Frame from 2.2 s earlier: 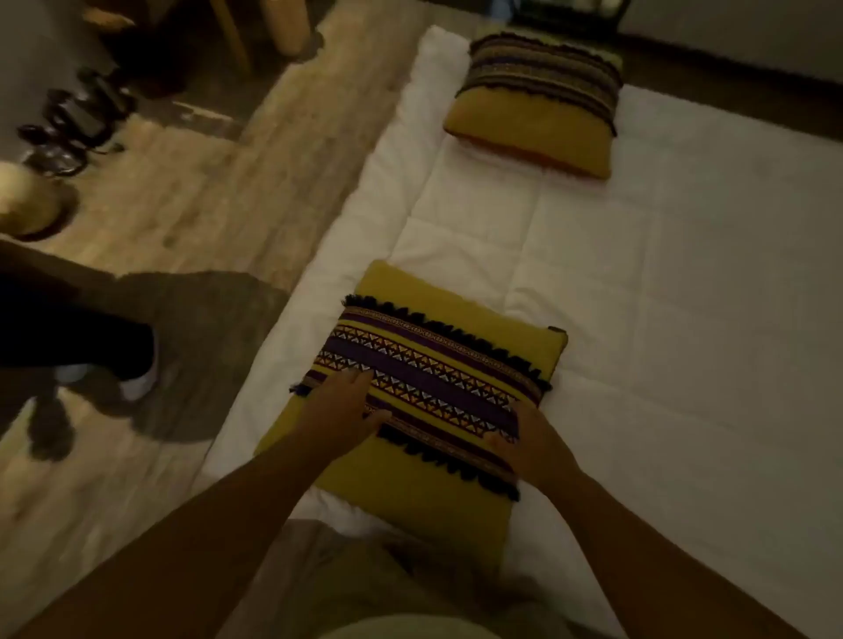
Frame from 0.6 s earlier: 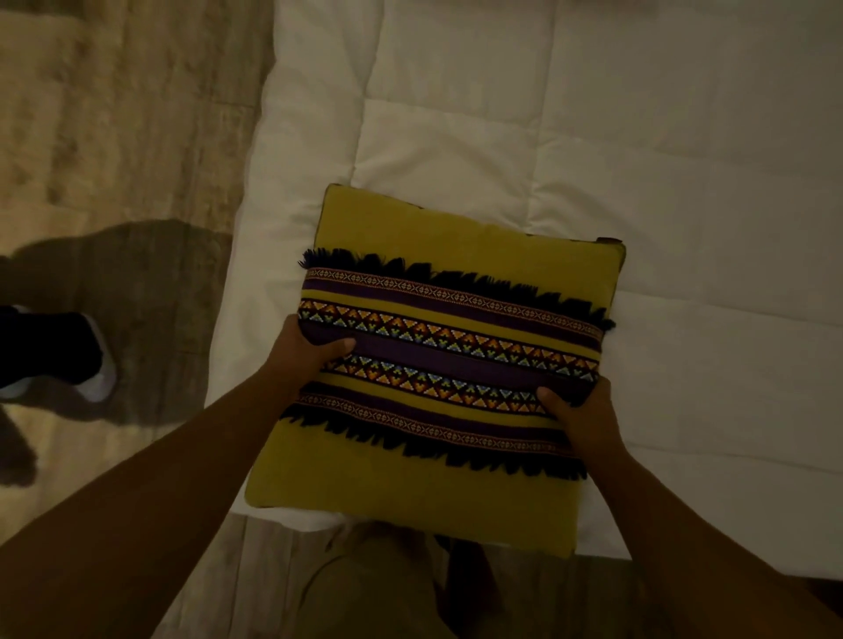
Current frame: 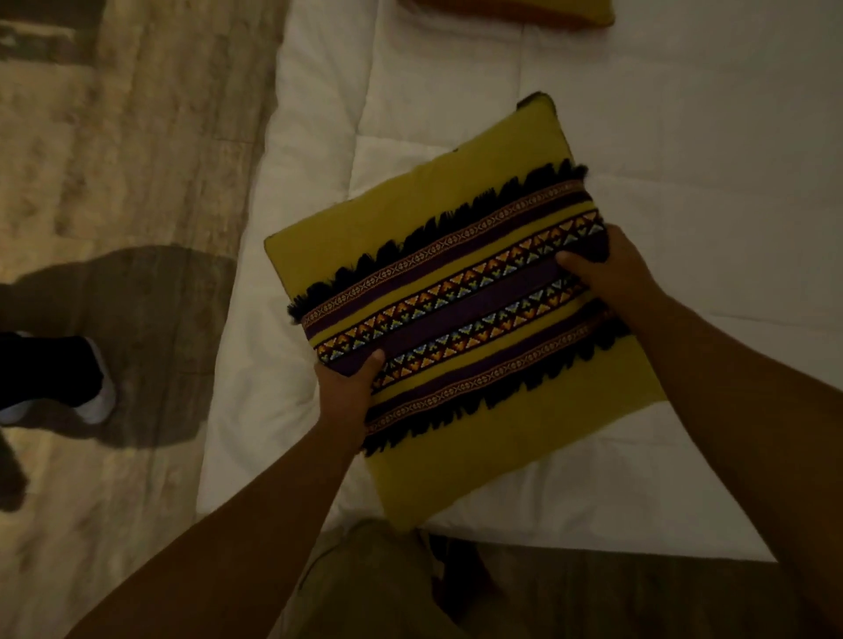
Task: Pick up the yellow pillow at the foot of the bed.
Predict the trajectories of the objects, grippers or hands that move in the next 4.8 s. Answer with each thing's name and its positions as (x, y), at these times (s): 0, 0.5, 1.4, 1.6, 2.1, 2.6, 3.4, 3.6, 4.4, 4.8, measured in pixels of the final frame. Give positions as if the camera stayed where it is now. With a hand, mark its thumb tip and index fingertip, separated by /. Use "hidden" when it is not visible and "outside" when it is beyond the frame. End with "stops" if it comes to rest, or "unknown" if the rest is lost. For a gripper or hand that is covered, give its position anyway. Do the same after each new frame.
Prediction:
olive-yellow pillow with purple patterned band: (464, 310) (440, 346) (447, 351) (447, 351) (452, 342) (452, 342) (439, 373) (439, 374) (457, 380) (641, 365)
left hand: (382, 351)/(342, 345) (393, 416)/(341, 440) (351, 387)/(289, 398) (332, 329)/(271, 312) (378, 284)/(336, 238) (378, 284)/(351, 272) (348, 355)/(328, 344) (351, 358)/(342, 347) (369, 373)/(335, 311) (461, 336)/(411, 209)
right hand: (556, 253)/(585, 234) (479, 267)/(498, 237) (503, 297)/(532, 268) (526, 333)/(556, 315) (537, 391)/(555, 402) (540, 383)/(554, 394) (540, 366)/(555, 363) (539, 376)/(553, 364) (565, 387)/(591, 348) (838, 407)/outside

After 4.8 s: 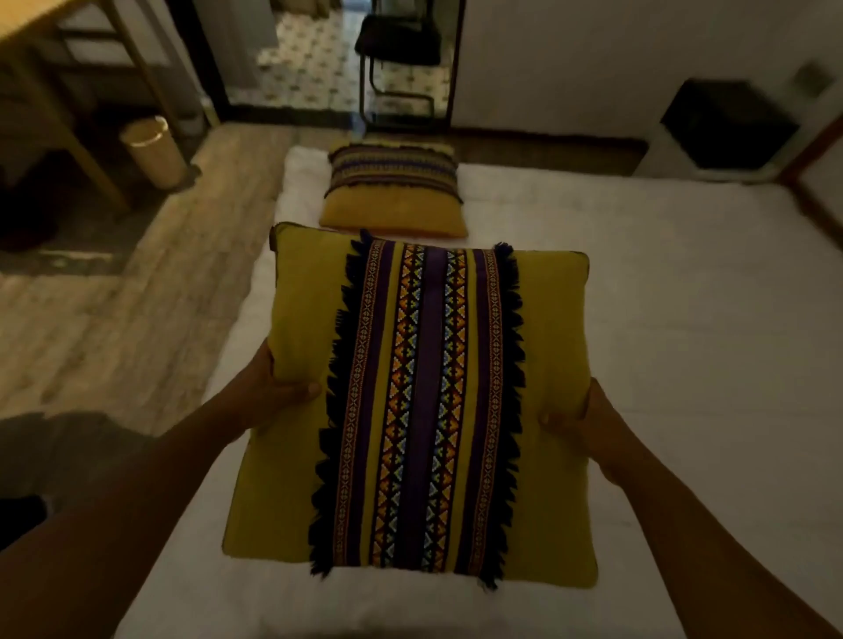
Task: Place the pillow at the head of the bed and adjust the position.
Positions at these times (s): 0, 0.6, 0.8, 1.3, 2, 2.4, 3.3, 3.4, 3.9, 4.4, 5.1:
olive-yellow pillow with purple patterned band: (425, 402) (612, 414) (739, 487) outside outside outside outside outside outside outside outside
left hand: (318, 390)/(299, 332) (472, 338)/(475, 260) (584, 371)/(586, 283) outside outside outside outside outside outside outside outside
right hand: (538, 415)/(562, 377) (842, 546)/outside outside outside outside outside outside outside outside outside outside

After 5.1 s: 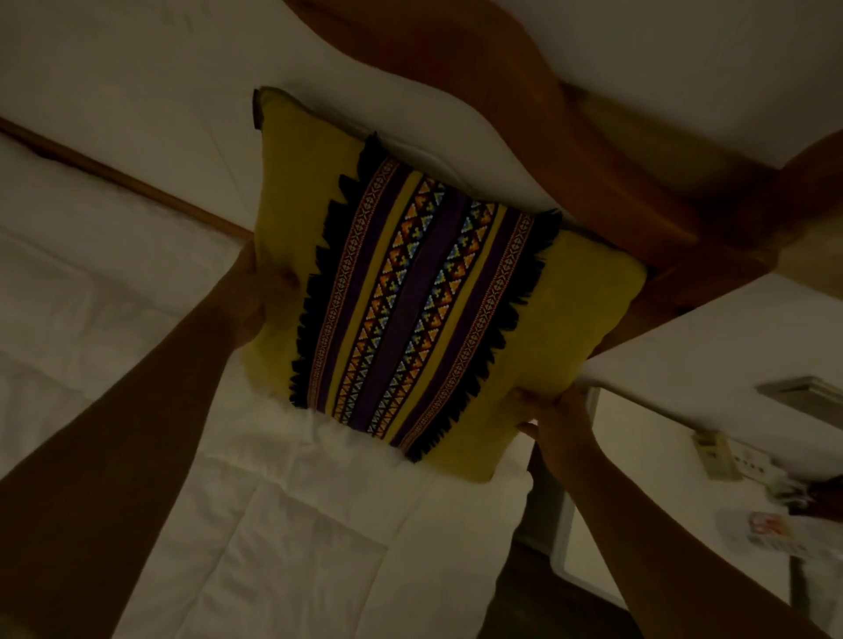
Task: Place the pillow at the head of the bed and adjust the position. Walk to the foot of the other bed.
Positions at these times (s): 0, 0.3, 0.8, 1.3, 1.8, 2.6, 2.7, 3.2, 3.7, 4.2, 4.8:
left hand: (298, 286)/(288, 237) (306, 291)/(297, 242) (331, 286)/(311, 259) (312, 482)/(295, 460) outside unknown
right hand: (514, 391)/(534, 363) (515, 385)/(533, 355) (517, 394)/(544, 370) (471, 477)/(480, 441) outside unknown

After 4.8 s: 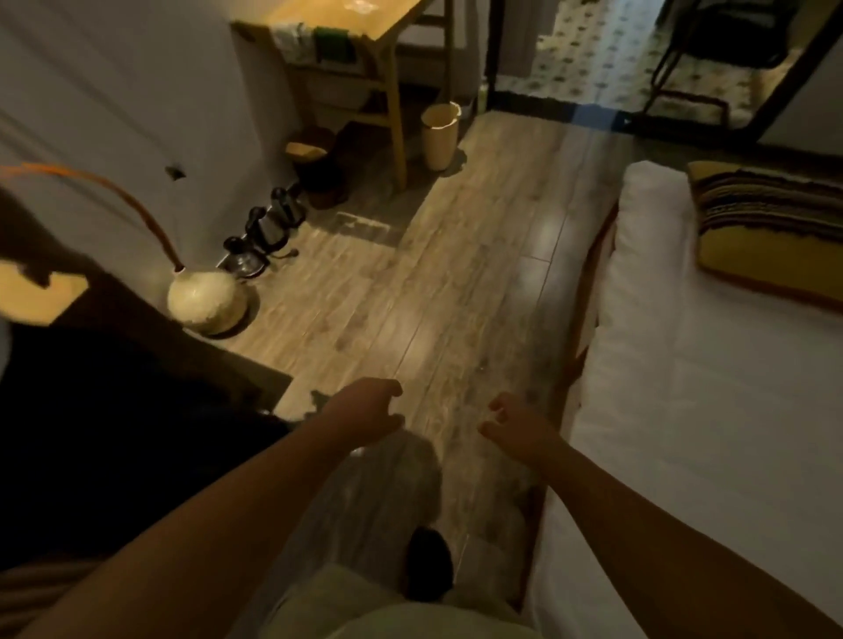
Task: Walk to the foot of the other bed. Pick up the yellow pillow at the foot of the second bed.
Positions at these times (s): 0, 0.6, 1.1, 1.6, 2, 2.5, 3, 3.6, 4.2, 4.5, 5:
left hand: (399, 415)/(397, 387) (470, 214)/(470, 205) (535, 130)/(534, 126) (600, 68)/(598, 66) (639, 41)/(641, 42) (702, 19)/(708, 23) (820, 27)/(832, 35) outside outside outside outside
right hand: (477, 423)/(489, 406) (519, 228)/(529, 232) (575, 146)/(580, 151) (641, 86)/(646, 90) (672, 60)/(677, 67) (724, 47)/(728, 56) (815, 66)/(814, 62) outside (822, 143)/(807, 155) (789, 162)/(771, 178) (752, 199)/(726, 210)

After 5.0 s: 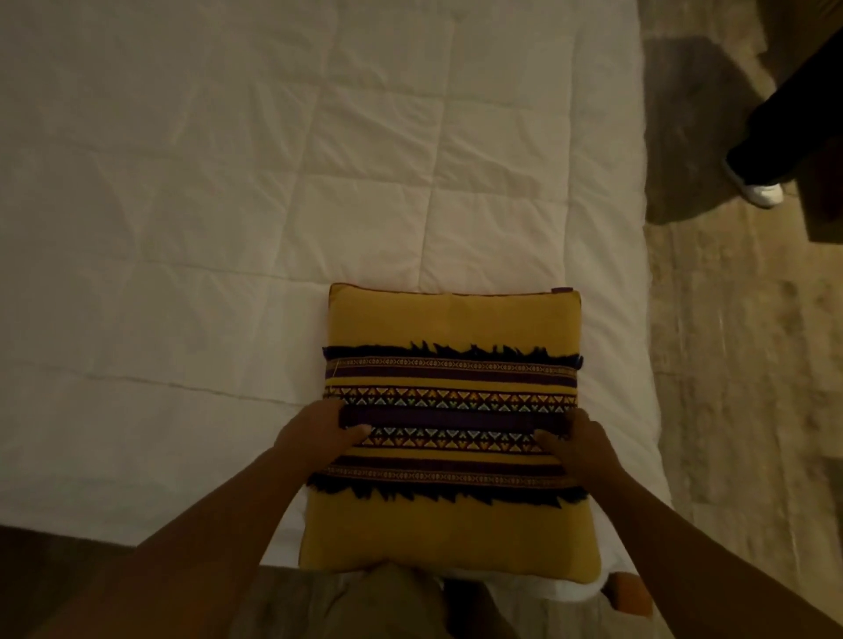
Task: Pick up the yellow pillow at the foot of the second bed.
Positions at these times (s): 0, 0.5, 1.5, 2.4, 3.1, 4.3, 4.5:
mustard-yellow pillow with purple patterned band: (452, 419) (451, 424) (455, 348) (462, 382) (462, 386) (460, 396) (451, 403)
left hand: (372, 428)/(354, 416) (373, 409)/(339, 386) (374, 381)/(353, 360) (410, 440)/(379, 439) (347, 364)/(314, 343) (386, 336)/(371, 329) (368, 363)/(356, 354)
right hand: (533, 433)/(556, 419) (529, 417)/(560, 412) (535, 298)/(557, 288) (503, 311)/(526, 287) (534, 395)/(582, 370) (552, 402)/(577, 393) (544, 389)/(564, 373)

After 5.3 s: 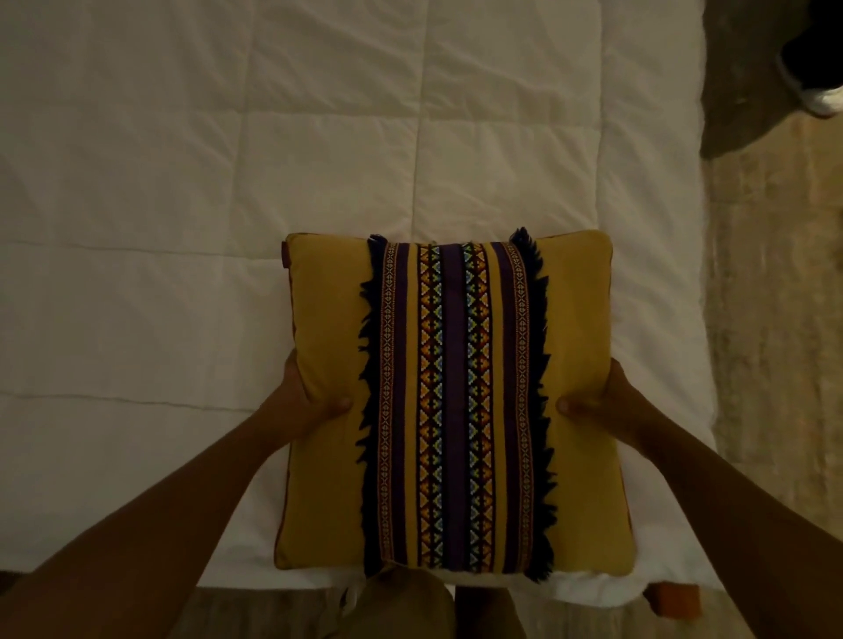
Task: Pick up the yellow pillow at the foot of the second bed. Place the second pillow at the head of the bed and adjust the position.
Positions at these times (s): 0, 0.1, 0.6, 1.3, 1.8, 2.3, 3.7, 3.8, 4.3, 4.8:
mustard-yellow pillow with purple patterned band: (454, 402) (456, 400) (453, 429) outside hidden hidden outside outside outside outside
left hand: (358, 404)/(309, 342) (361, 397)/(308, 346) (311, 476)/(260, 378) unknown
right hand: (555, 402)/(589, 354) (549, 398)/(592, 355) (583, 411)/(629, 331) outside unknown

